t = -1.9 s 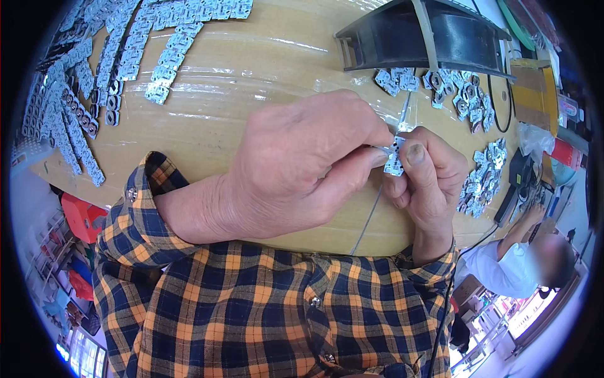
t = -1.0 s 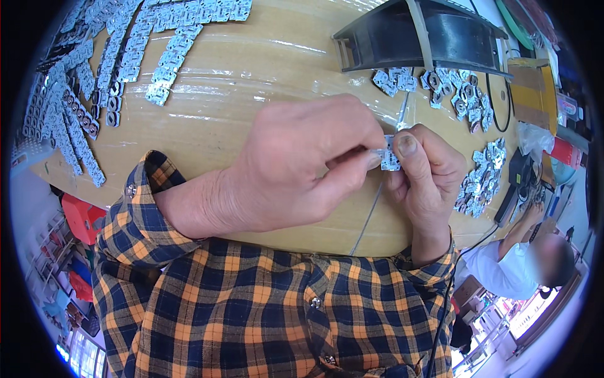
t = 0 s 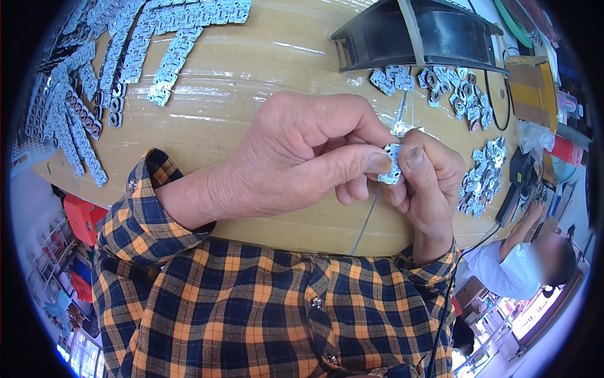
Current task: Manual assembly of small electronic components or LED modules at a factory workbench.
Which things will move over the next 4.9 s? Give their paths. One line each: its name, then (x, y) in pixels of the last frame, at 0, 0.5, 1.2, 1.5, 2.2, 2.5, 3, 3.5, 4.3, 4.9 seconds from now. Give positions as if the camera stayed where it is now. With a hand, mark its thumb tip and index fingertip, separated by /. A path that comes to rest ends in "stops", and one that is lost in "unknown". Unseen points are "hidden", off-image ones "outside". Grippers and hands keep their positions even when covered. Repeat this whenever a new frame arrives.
short circuit board strip: (174, 64) (174, 64) (174, 64) (187, 70) (266, 182) (266, 182) (266, 182) (277, 122) (361, 144) (362, 152)
coin cell battery: hidden hidden (372, 168) (414, 169) hidden hidden hidden (405, 116) hidden hidden
small circuit board: (390, 163) (391, 150) hidden hidden hidden hidden hidden hidden hidden hidden
left hand: (375, 162)/(384, 148) (376, 171)/(379, 145) (166, 24)/(154, 4) (194, 84)/(177, 65) outside/(138, 351) (173, 375)/(134, 337) (265, 326)/(238, 315) (270, 128)/(264, 115) (373, 157)/(366, 150) (383, 165)/(375, 159)
right hand: (410, 144)/(390, 175) (413, 133)/(392, 164) (384, 154)/(366, 170) (388, 136)/(387, 135) (409, 109)/(415, 111) (415, 103)/(417, 101) (435, 105)/(440, 111) (410, 119)/(398, 135) (402, 151)/(390, 166) (416, 134)/(400, 169)

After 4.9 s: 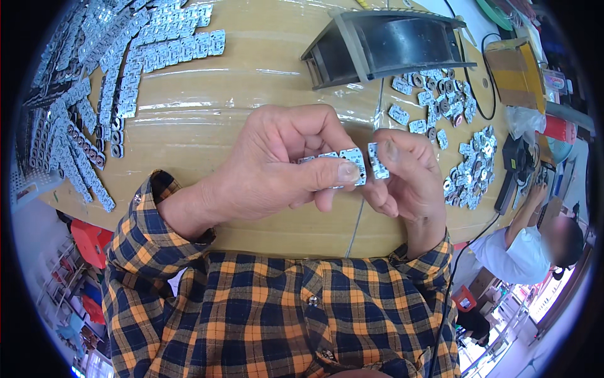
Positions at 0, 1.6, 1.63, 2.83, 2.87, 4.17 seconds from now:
short circuit board strip: (335, 163) (331, 149) (332, 149) (332, 155) (332, 157) (348, 148)
small circuit board: (378, 161) (378, 143) (375, 145) (369, 144) stops
left hand: (355, 173)/(349, 168) (344, 155)/(357, 138) (344, 156)/(357, 139) (347, 163)/(355, 151) (348, 164)/(356, 152) (340, 155)/(350, 137)
right hand: (389, 138)/(377, 174) (392, 131)/(391, 152) (389, 134)/(387, 156) (374, 154)/(371, 174) (372, 155)/(369, 174) (382, 138)/(370, 162)

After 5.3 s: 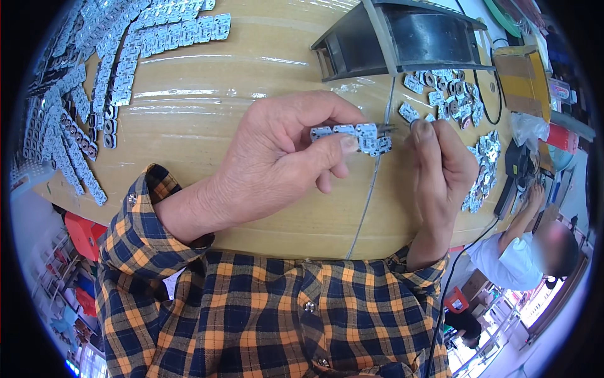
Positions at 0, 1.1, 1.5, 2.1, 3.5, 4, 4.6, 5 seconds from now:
short circuit board strip: (345, 134) (358, 159) (355, 146) (364, 150) (352, 130) (360, 148) (366, 162) (371, 172)
small circuit board: hidden (393, 171) (385, 151) (386, 149) (386, 126) hidden hidden hidden
left hand: (351, 142)/(362, 128) (365, 165)/(364, 160) (351, 156)/(359, 136) (349, 153)/(362, 135) (338, 138)/(349, 124) (352, 151)/(358, 135) (357, 165)/(364, 152) (363, 167)/(373, 157)
right hand: (417, 128)/(417, 154) (401, 149)/(385, 177) (401, 134)/(386, 165) (402, 132)/(390, 166) (424, 129)/(417, 149) (404, 143)/(390, 163) (387, 163)/(383, 181) (394, 160)/(381, 187)

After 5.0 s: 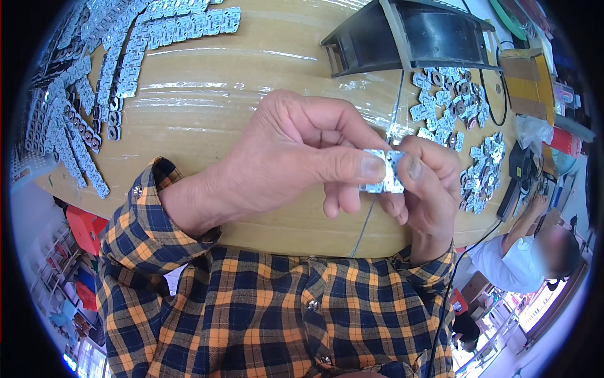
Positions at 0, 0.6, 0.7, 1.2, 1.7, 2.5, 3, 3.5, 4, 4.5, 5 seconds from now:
short circuit board strip: (379, 170) (376, 162) (375, 152) (368, 145) (363, 142) (360, 148) (379, 160) (372, 154) (388, 165) (385, 148) (371, 184)
coin cell battery: hidden hidden hidden (400, 145) hidden hidden (406, 155) hidden hidden hidden (386, 159)
small circuit board: hidden (404, 167) (405, 157) (391, 158) (380, 151) (392, 126) (392, 126) (392, 126) (392, 126) (392, 126) hidden
left hand: (372, 164)/(381, 154) (368, 150)/(384, 147) (369, 151)/(385, 142) (355, 153)/(374, 136) (349, 149)/(366, 135) (356, 154)/(369, 137) (371, 157)/(378, 143) (368, 146)/(371, 137) (371, 160)/(383, 143) (365, 164)/(364, 149) (248, 32)/(250, 18)
right hand: (402, 158)/(389, 185) (418, 147)/(399, 181) (421, 143)/(403, 176) (401, 150)/(390, 174) (392, 141)/(387, 170) (419, 122)/(421, 144) (405, 151)/(390, 174) (383, 151)/(377, 166) (408, 146)/(389, 179) (416, 127)/(402, 155) (398, 138)/(381, 173)

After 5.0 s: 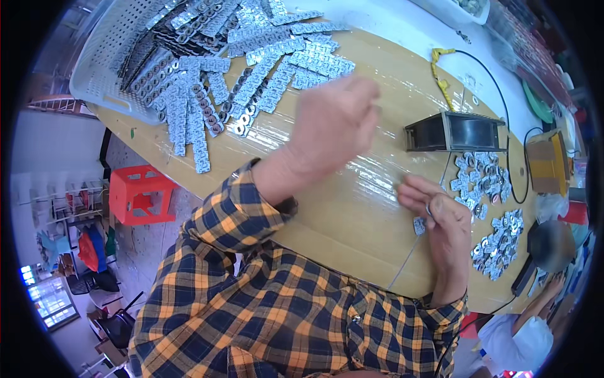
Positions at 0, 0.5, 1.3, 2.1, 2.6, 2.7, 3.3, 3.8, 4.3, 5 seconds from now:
long circuit board strip: (310, 81) (358, 102) (362, 196) (393, 228) (414, 221) (412, 224) (422, 209) (423, 205) (412, 208) (406, 211)
coin cell battery: (431, 210) (430, 218) (429, 231) (437, 245) hidden hidden hidden hidden hidden hidden
small circuit board: hidden hidden hidden hidden hidden (445, 231) (437, 206) (435, 206) hidden hidden
left hand: (369, 107)/(373, 99) (344, 110)/(356, 101) (357, 198)/(372, 177) (412, 241)/(422, 232) (425, 229)/(423, 226) (428, 231)/(425, 232) (412, 200)/(427, 191) (413, 198)/(423, 189) (421, 208)/(430, 198) (420, 209)/(421, 207)
right hand: (441, 196)/(426, 221) (452, 216)/(441, 225) (432, 231)/(422, 242) (438, 244)/(428, 251) (442, 229)/(444, 236) (448, 216)/(442, 230) (445, 199)/(436, 215) (444, 198)/(434, 215) (459, 196)/(458, 212) (432, 209)/(430, 218)

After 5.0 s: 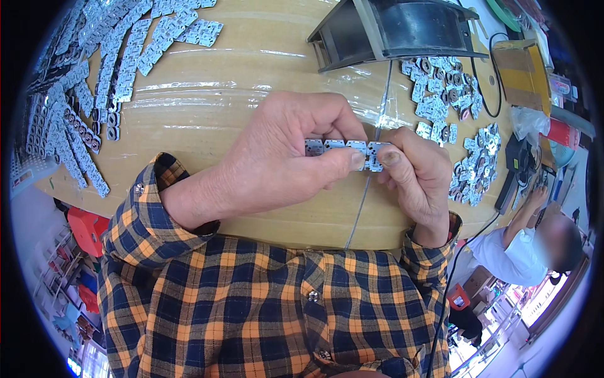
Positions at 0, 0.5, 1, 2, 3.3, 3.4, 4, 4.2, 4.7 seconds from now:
long circuit board strip: (344, 149) (343, 145) (358, 135) (343, 142) (345, 126) (346, 126) (350, 128) (351, 131) (355, 141)
coin cell battery: hidden hidden hidden (405, 133) hidden hidden hidden (413, 125) (396, 148)
small circuit board: hidden hidden hidden hidden (384, 141) (386, 141) (389, 129) (383, 147) hidden
left hand: (357, 155)/(359, 151) (356, 147)/(368, 132) (350, 143)/(366, 129) (358, 147)/(370, 132) (348, 136)/(357, 123) (346, 136)/(355, 121) (354, 140)/(365, 124) (354, 139)/(366, 121) (357, 144)/(368, 134)
right hand: (377, 149)/(378, 159) (400, 127)/(390, 159) (399, 128)/(390, 161) (410, 133)/(392, 155) (397, 128)/(389, 159) (398, 127)/(390, 159) (414, 116)/(418, 139) (420, 121)/(417, 150) (398, 142)/(390, 164)

